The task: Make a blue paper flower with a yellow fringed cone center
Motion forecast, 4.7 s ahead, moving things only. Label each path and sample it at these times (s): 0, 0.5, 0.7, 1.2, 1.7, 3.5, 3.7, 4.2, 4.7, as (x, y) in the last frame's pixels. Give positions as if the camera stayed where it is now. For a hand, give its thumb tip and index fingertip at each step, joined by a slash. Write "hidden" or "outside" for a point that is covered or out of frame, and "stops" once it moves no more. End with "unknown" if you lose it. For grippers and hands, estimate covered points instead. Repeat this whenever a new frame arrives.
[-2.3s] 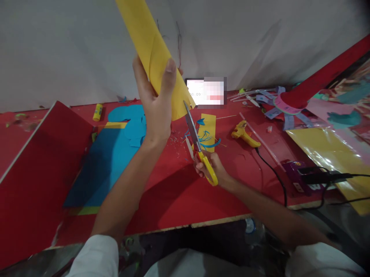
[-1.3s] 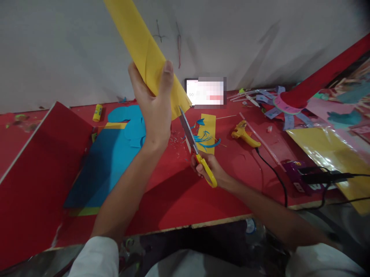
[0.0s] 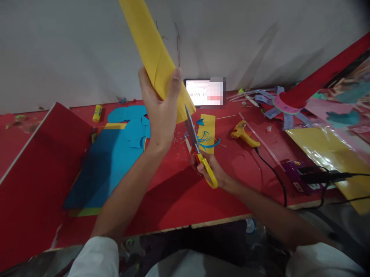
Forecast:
yellow paper cone: (155, 55) (155, 55) (152, 53) (155, 55) (154, 55) (126, 48) (137, 72) (203, 134) (205, 136)
scissors with red and yellow handles: (198, 150) (198, 151) (198, 151) (198, 151) (197, 150) hidden (120, 160) (129, 161) (129, 161)
left hand: (179, 66)/(169, 66) (180, 65)/(169, 67) (175, 65)/(167, 67) (178, 64)/(169, 67) (182, 64)/(170, 68) (157, 78)/(146, 74) (161, 96)/(156, 90) (204, 141)/(200, 136) (197, 136)/(201, 138)

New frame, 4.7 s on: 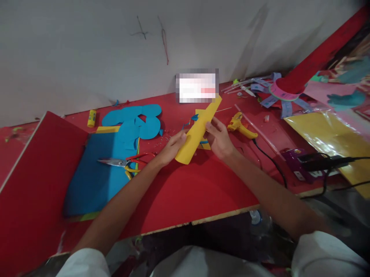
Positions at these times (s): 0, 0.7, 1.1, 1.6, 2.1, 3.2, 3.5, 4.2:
yellow paper cone: (197, 132) (204, 123) (195, 128) (195, 130) (193, 133) (195, 129) stops
left hand: (188, 133)/(195, 135) (173, 124)/(173, 133) (165, 122)/(165, 134) (161, 121)/(163, 134) (163, 122)/(161, 136) (165, 124)/(167, 130) (165, 122)/(165, 130) (161, 123)/(164, 132)
right hand: (204, 123)/(204, 122) (214, 118)/(217, 116) (205, 125)/(208, 123) (196, 133)/(198, 121) (194, 135)/(194, 124) (205, 126)/(204, 122) (200, 131)/(202, 125) (200, 130)/(200, 122)

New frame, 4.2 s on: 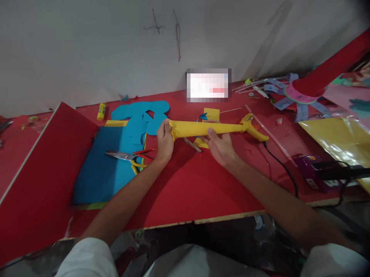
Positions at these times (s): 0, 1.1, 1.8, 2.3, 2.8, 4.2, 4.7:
left hand: (170, 119)/(172, 129) (177, 122)/(175, 125) (181, 126)/(176, 127) (175, 125)/(173, 126) (171, 122)/(169, 122) (165, 121)/(166, 121) (167, 121)/(167, 120)

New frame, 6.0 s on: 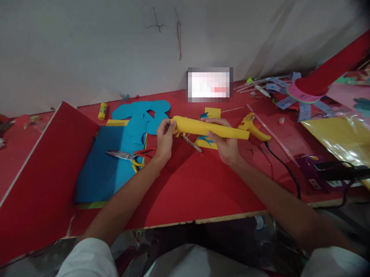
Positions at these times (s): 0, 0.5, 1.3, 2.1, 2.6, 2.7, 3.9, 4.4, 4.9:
left hand: (176, 119)/(174, 125) (177, 120)/(175, 125) (177, 120)/(175, 126) (179, 121)/(178, 128) (181, 123)/(181, 127) (181, 123)/(181, 127) (173, 120)/(174, 123) (183, 126)/(177, 124) (177, 122)/(172, 125)
right hand: (208, 133)/(209, 123) (206, 135)/(206, 125) (203, 139)/(202, 128) (208, 134)/(207, 125) (208, 133)/(208, 123) (207, 134)/(208, 123) (214, 128)/(214, 120) (215, 131)/(211, 121) (208, 137)/(207, 128)

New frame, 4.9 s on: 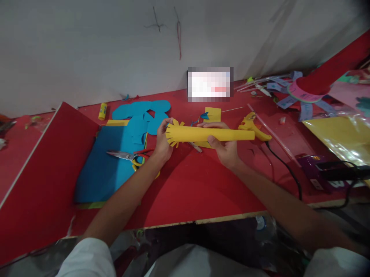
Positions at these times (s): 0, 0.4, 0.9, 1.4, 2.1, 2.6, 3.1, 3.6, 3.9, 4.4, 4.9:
yellow paper cone: (209, 135) (209, 136) (208, 139) (209, 141) (212, 137) (217, 124) (212, 128) (211, 130) (212, 125) (210, 130) (210, 131)
left hand: (177, 122)/(172, 125) (176, 118)/(176, 122) (179, 119)/(183, 122) (177, 117)/(189, 120) (181, 122)/(190, 121) (175, 120)/(174, 127) (180, 122)/(178, 129) (179, 119)/(178, 130) (174, 121)/(173, 124) (177, 119)/(177, 123) (179, 121)/(176, 129)
right hand: (208, 137)/(207, 128) (206, 139)/(205, 131) (202, 143)/(201, 132) (201, 145)/(198, 135) (202, 141)/(203, 129) (219, 125)/(217, 114) (209, 130)/(212, 118) (205, 134)/(206, 123) (213, 126)/(216, 117) (209, 135)/(211, 125) (207, 136)/(210, 127)

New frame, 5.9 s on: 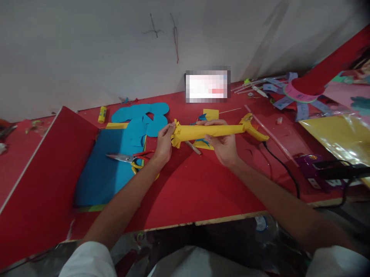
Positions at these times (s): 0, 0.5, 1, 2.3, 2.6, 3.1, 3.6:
right hand: (206, 137)/(209, 126) (209, 130)/(213, 119) (205, 135)/(209, 125) (209, 129)/(215, 122) (210, 129)/(215, 123) (210, 132)/(213, 124) (210, 130)/(212, 123)

